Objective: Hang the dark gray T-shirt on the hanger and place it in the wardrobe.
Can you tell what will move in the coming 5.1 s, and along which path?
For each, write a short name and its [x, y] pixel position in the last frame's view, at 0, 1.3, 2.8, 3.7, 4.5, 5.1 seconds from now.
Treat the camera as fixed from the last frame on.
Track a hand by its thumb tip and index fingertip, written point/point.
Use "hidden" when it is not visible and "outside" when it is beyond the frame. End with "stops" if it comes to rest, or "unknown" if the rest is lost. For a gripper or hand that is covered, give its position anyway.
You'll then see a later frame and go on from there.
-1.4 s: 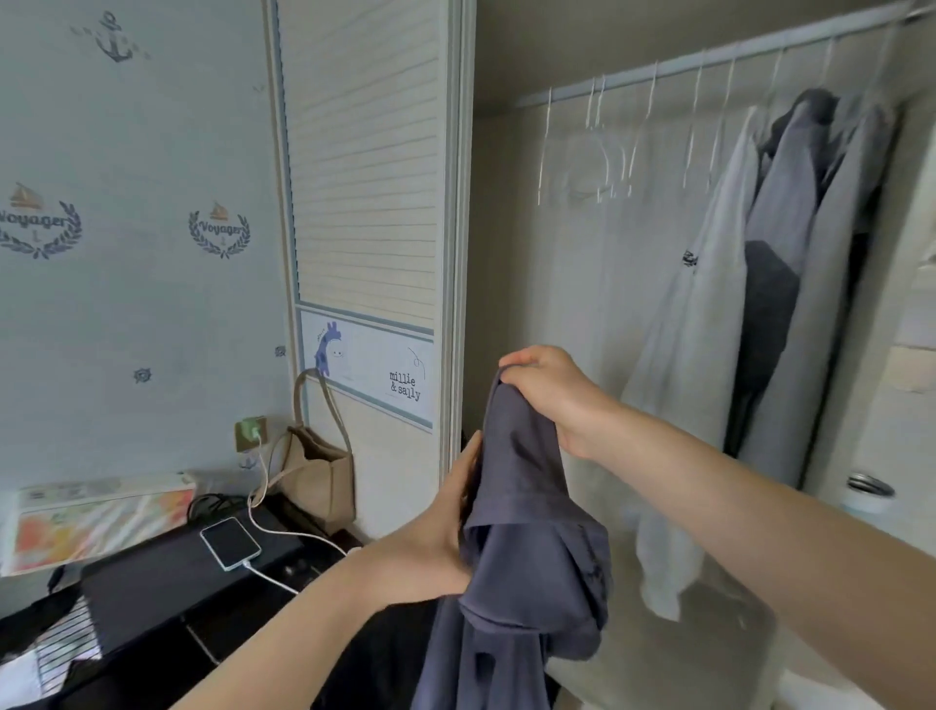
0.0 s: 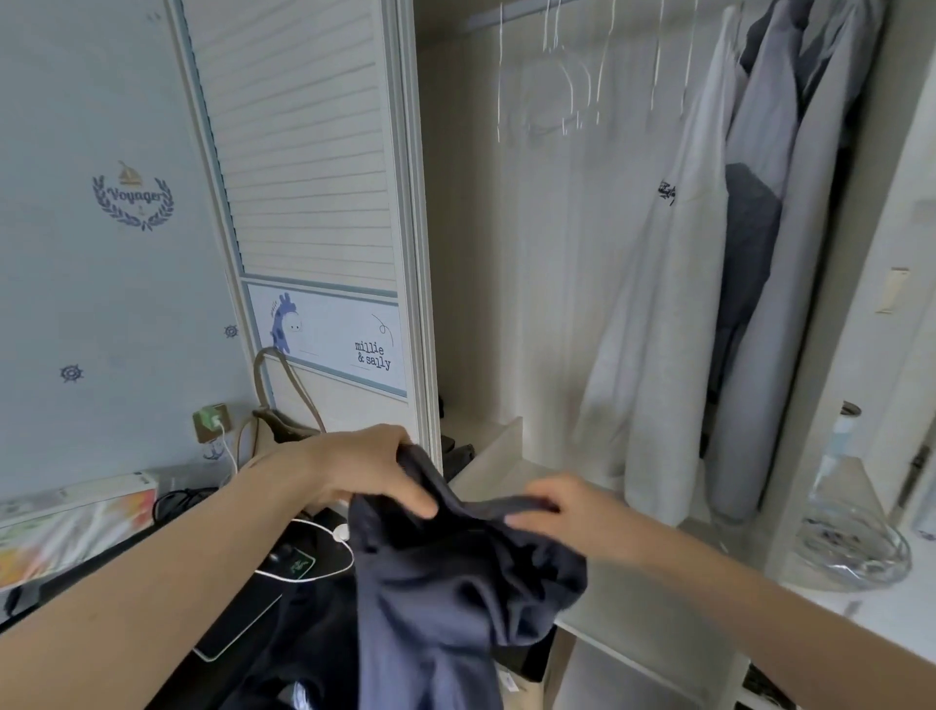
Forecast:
dark gray hooded T-shirt: [446, 586] [518, 360] [533, 287] [522, 435] [523, 414] [524, 375]
white wire hanger: [687, 70] [687, 70] [673, 46] [675, 309] [567, 351] [583, 304]
left hand: [430, 511]/[422, 481] [476, 293]/[481, 294] [522, 231]/[540, 233] [518, 313]/[505, 321] [532, 293]/[524, 306] [546, 268]/[551, 279]
right hand: [502, 518]/[521, 532] [557, 349]/[561, 357] [687, 29]/[674, 35] [776, 302]/[730, 310] [642, 356]/[629, 375] [519, 398]/[542, 371]

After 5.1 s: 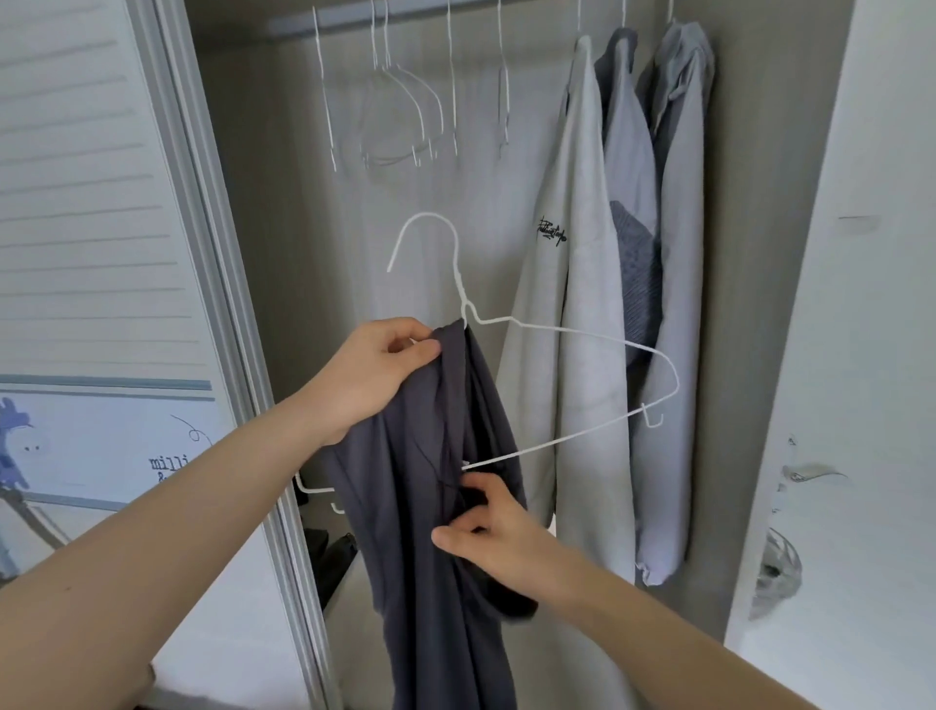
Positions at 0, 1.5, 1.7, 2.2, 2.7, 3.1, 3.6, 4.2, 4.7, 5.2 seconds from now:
dark gray hooded T-shirt: [431, 498] [438, 549] [443, 533] [381, 461] [451, 376] [526, 346] [485, 254] [509, 211] [506, 203] [515, 214]
white wire hanger: [490, 381] [437, 395] [456, 374] [427, 307] [467, 225] [520, 127] [562, 5] [522, 27] outside [528, 36]
left hand: [437, 341]/[447, 354] [389, 392]/[384, 415] [391, 397]/[385, 404] [294, 348]/[290, 376] [325, 328]/[337, 315] [511, 279]/[519, 256] [475, 281]/[474, 271] [500, 252]/[512, 246] [505, 232]/[508, 242] [529, 298]/[526, 271]
right hand: [430, 533]/[449, 477] [534, 445]/[528, 453] [546, 411]/[502, 408] [551, 362]/[578, 380] [608, 253]/[585, 282] [567, 136]/[569, 161] [587, 24]/[586, 42] [544, 48]/[540, 74] [542, 21]/[543, 44] [543, 94]/[552, 64]

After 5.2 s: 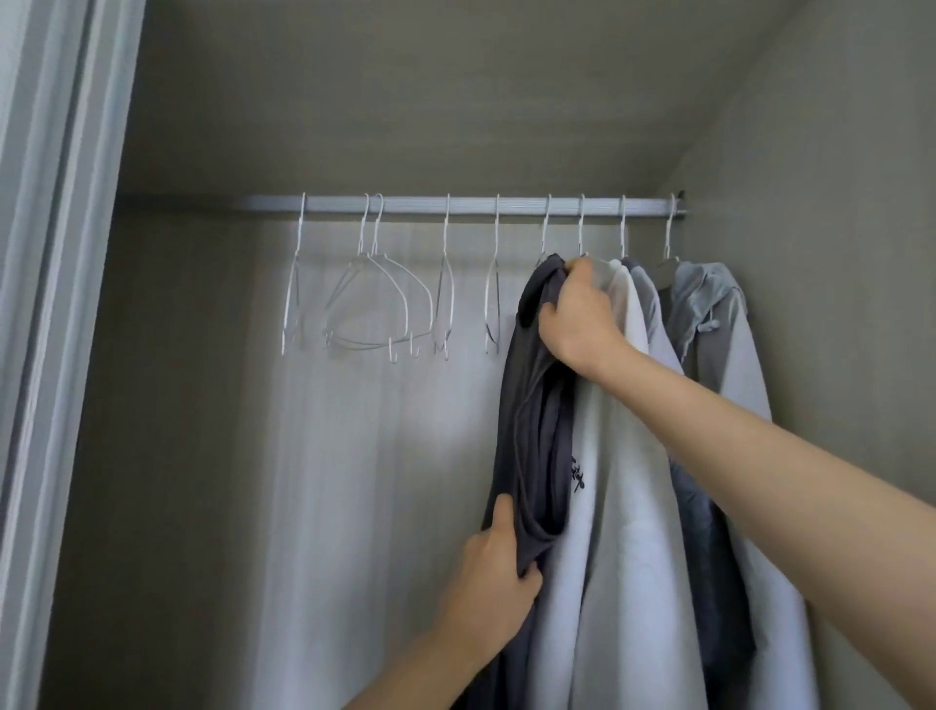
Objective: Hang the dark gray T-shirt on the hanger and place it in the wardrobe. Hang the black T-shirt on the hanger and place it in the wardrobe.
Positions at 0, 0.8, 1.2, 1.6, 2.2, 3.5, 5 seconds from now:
dark gray hooded T-shirt: [529, 454] outside stops
left hand: [530, 561]/[525, 516] outside unknown
right hand: [557, 307]/[566, 279] outside unknown

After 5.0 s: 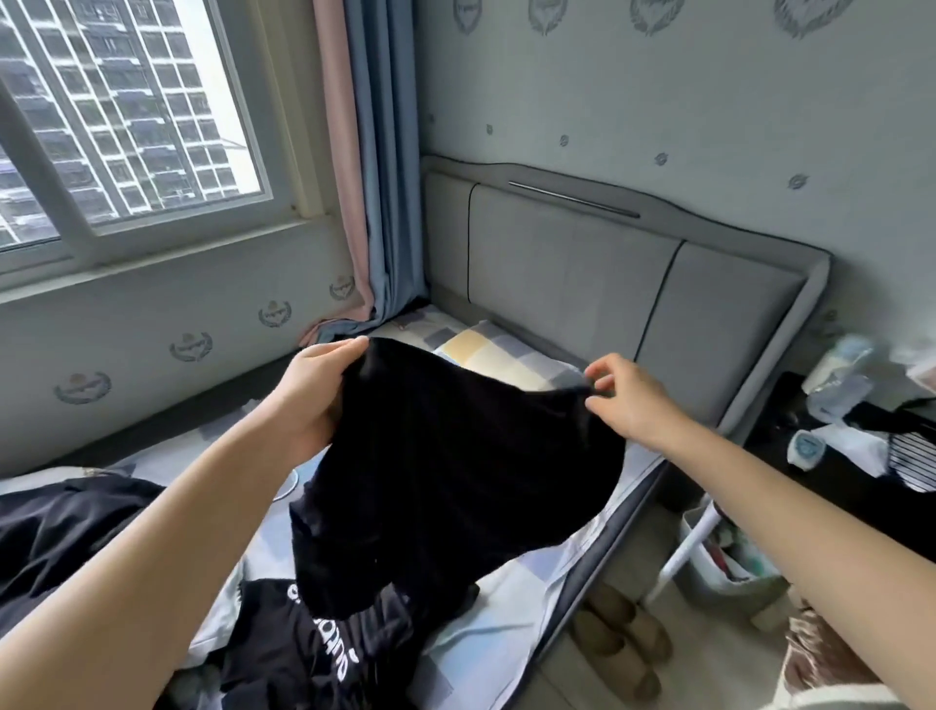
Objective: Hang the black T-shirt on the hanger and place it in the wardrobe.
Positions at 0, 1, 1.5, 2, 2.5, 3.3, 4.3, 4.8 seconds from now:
plain black T-shirt: [446, 468] [670, 551] outside hidden hidden hidden hidden hidden
left hand: [375, 342]/[392, 353] [570, 367]/[580, 373] outside unknown
right hand: [590, 398]/[585, 378] [726, 471]/[815, 552] outside unknown

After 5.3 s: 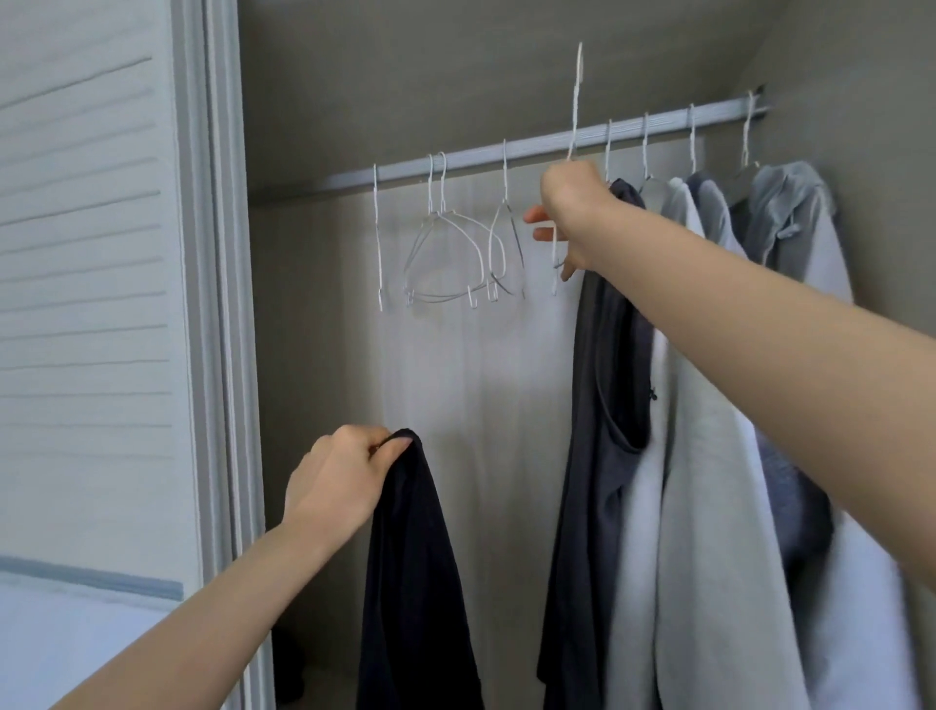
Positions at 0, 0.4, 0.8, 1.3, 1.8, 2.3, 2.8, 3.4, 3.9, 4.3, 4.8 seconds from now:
plain black T-shirt: [414, 586] outside outside outside outside outside outside outside outside outside outside
white wire hanger: [565, 212] [694, 364] hidden hidden hidden outside outside hidden hidden hidden outside
left hand: [406, 430]/[378, 478] [386, 522]/[375, 568] [348, 632]/[301, 695] [375, 679]/outside [459, 689]/[483, 625] [432, 596]/[436, 624] [274, 590]/[284, 626] [339, 625]/[362, 669] [269, 581]/[293, 628] [338, 629]/[341, 678] [123, 620]/[148, 636]
right hand: [556, 169]/[531, 186] [647, 284]/[623, 291] outside outside outside outside outside [525, 695]/[518, 581] [613, 694]/[638, 701] [543, 645]/[484, 681] [646, 620]/[621, 602]

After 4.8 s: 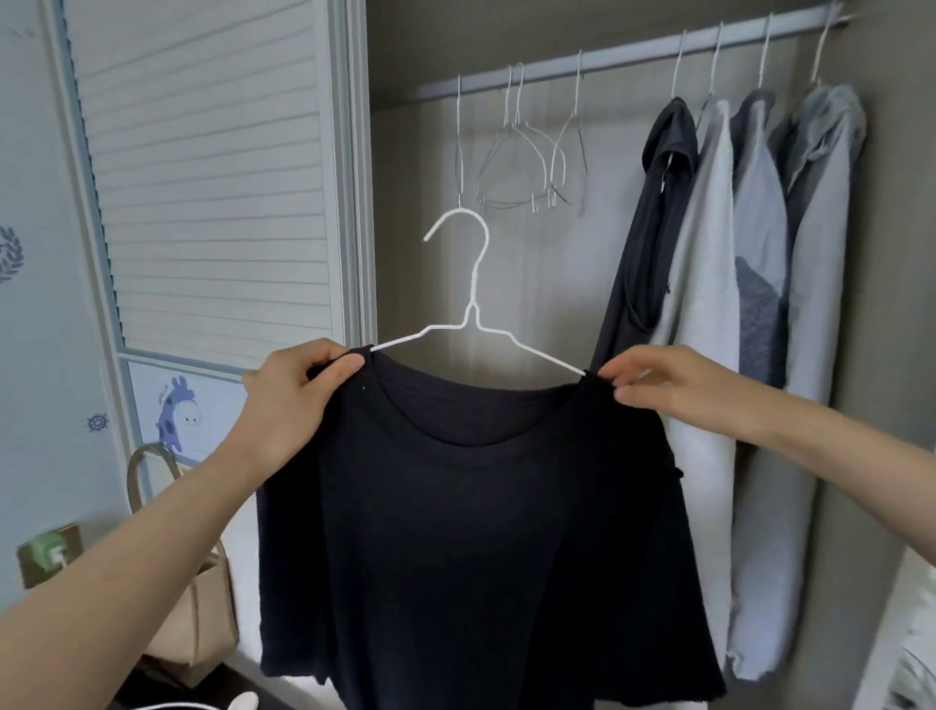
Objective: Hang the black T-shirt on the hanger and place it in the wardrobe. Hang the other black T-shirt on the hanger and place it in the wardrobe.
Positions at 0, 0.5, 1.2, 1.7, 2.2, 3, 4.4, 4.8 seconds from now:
plain black T-shirt: [475, 542] [484, 520] [540, 439] [560, 349] [574, 284] [595, 282] hidden hidden
white wire hanger: [472, 340] [464, 319] [542, 208] [588, 108] [622, 89] [622, 121] hidden hidden
left hand: [354, 347]/[358, 362] [355, 346]/[356, 367] [551, 360]/[533, 284] [526, 370]/[523, 299] [555, 282]/[565, 266] [577, 292]/[586, 265] outside unknown
right hand: [614, 397]/[601, 387] [611, 363]/[584, 383] [622, 245]/[604, 254] [593, 131]/[582, 159] [613, 112]/[611, 119] [577, 175]/[609, 141] outside unknown

